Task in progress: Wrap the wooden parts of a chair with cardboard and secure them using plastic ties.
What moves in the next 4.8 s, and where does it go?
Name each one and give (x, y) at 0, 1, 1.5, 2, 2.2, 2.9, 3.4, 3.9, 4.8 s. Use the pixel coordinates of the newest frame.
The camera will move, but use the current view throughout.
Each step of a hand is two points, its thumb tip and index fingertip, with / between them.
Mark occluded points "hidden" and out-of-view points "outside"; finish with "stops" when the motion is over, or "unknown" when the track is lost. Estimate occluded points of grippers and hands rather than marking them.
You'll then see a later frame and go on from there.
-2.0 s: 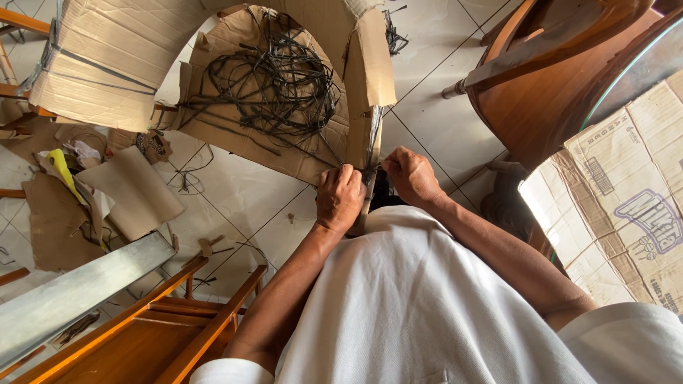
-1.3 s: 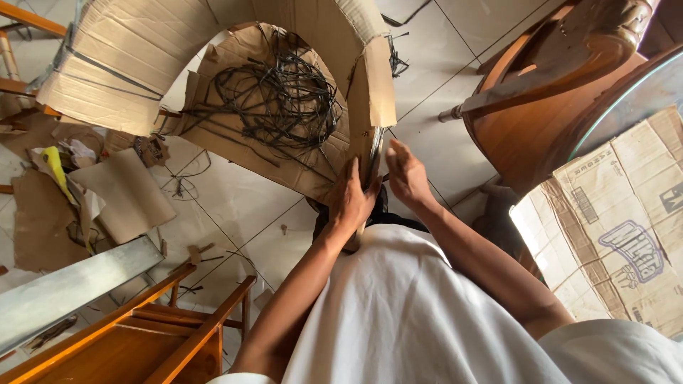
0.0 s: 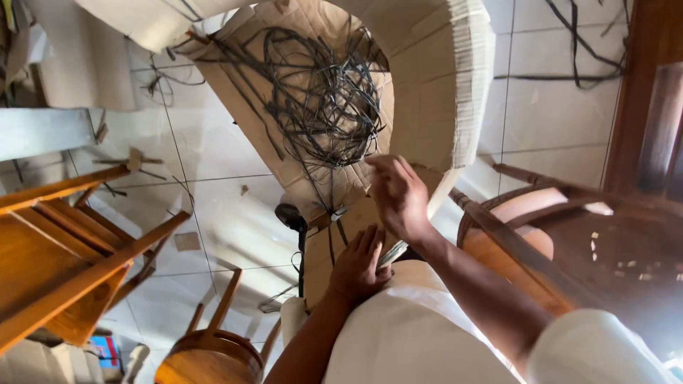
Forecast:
black plastic tie strip: hidden (379, 104) (340, 67) (406, 89) (388, 173) (308, 217) (304, 254) (348, 253) (350, 266)
left hand: (389, 267)/(383, 229) (391, 264)/(376, 225) (395, 261)/(378, 223) (382, 247)/(358, 214) (361, 235)/(358, 190) (145, 189)/(193, 213) (265, 208)/(274, 246) (329, 233)/(318, 264) (309, 242)/(331, 241)
right hand: (374, 175)/(367, 160) (385, 111)/(391, 116) (343, 85)/(336, 51) (427, 95)/(421, 36) (405, 177)/(397, 137) (481, 227)/(474, 242) (455, 263)/(469, 215) (382, 271)/(376, 268) (364, 265)/(361, 268)

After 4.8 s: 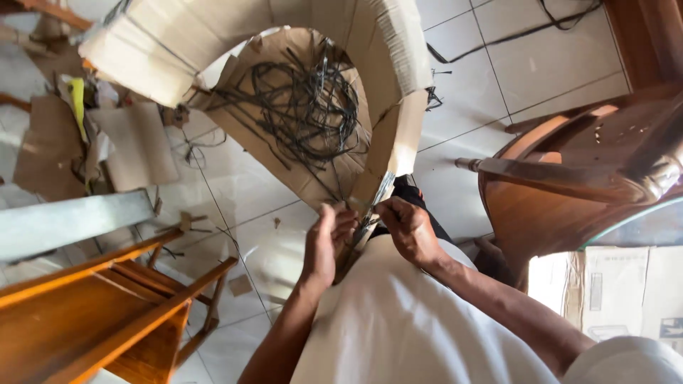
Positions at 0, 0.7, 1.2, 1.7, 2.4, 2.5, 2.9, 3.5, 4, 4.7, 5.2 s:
black plastic tie strip: (365, 214) (368, 211) (395, 193) (404, 189) (402, 209) (400, 218) (382, 197) (372, 192) (356, 172) (364, 213) (352, 192)
left hand: (322, 201)/(344, 202) (349, 198)/(356, 211) (308, 190)/(319, 200) (296, 219)/(305, 227) (302, 226)/(313, 232) (308, 213)/(315, 220) (330, 187)/(330, 184) (336, 177)/(338, 165) (272, 157)/(282, 160) (339, 184)/(341, 190) (352, 197)/(359, 196)
right hand: (376, 208)/(376, 214) (390, 219)/(387, 215) (426, 203)/(425, 201) (413, 190)/(410, 191) (408, 207)/(404, 199) (405, 211)/(407, 207) (384, 191)/(385, 192) (370, 190)/(370, 191) (418, 202)/(412, 209) (389, 225)/(386, 226) (357, 195)/(354, 192)

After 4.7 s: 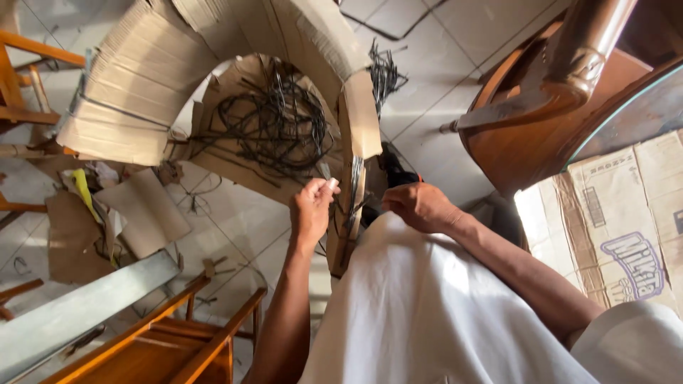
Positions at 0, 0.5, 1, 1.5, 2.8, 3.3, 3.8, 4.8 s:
black plastic tie strip: (361, 199) (345, 185) (347, 182) (346, 180) (339, 182) (338, 180) (341, 187) (345, 185)
left hand: (330, 182)/(335, 186) (346, 190)/(352, 186) (349, 185)/(347, 199) (344, 181)/(339, 191) (332, 172)/(334, 181) (331, 168)/(330, 164) (331, 197)/(336, 190) (326, 158)/(333, 169)
right hand: (386, 203)/(384, 205) (349, 186)/(346, 185) (355, 175)/(354, 177) (361, 177)/(364, 180) (336, 189)/(336, 180) (339, 188)/(344, 191) (345, 180)/(352, 181) (349, 174)/(354, 189)

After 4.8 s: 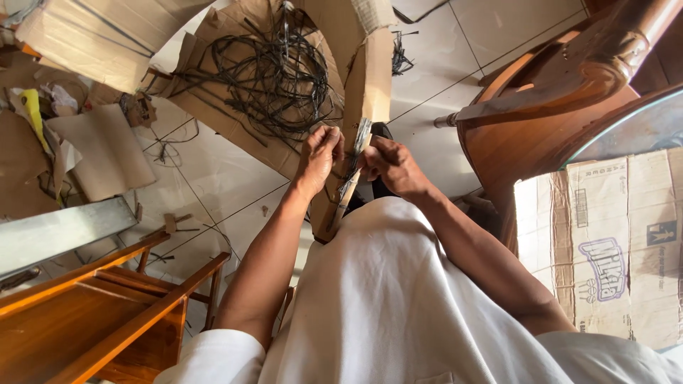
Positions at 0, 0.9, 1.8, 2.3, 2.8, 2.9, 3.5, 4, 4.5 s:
black plastic tie strip: (355, 160) (356, 153) (364, 143) (356, 141) (360, 147) (359, 147) (358, 153) (357, 150) (358, 140)
left hand: (339, 128)/(343, 141) (339, 157)/(340, 155) (365, 154)/(365, 152) (357, 144)/(356, 141) (357, 152)/(352, 129) (357, 153)/(353, 129) (344, 153)/(351, 146) (353, 153)/(351, 161) (353, 166)/(350, 167)
right hand: (365, 149)/(366, 165) (372, 144)/(373, 155) (376, 135)/(369, 132) (365, 152)/(365, 146) (364, 145)/(365, 142) (364, 146)/(363, 143) (360, 150)/(362, 151) (361, 149)/(361, 149) (366, 122)/(372, 124)

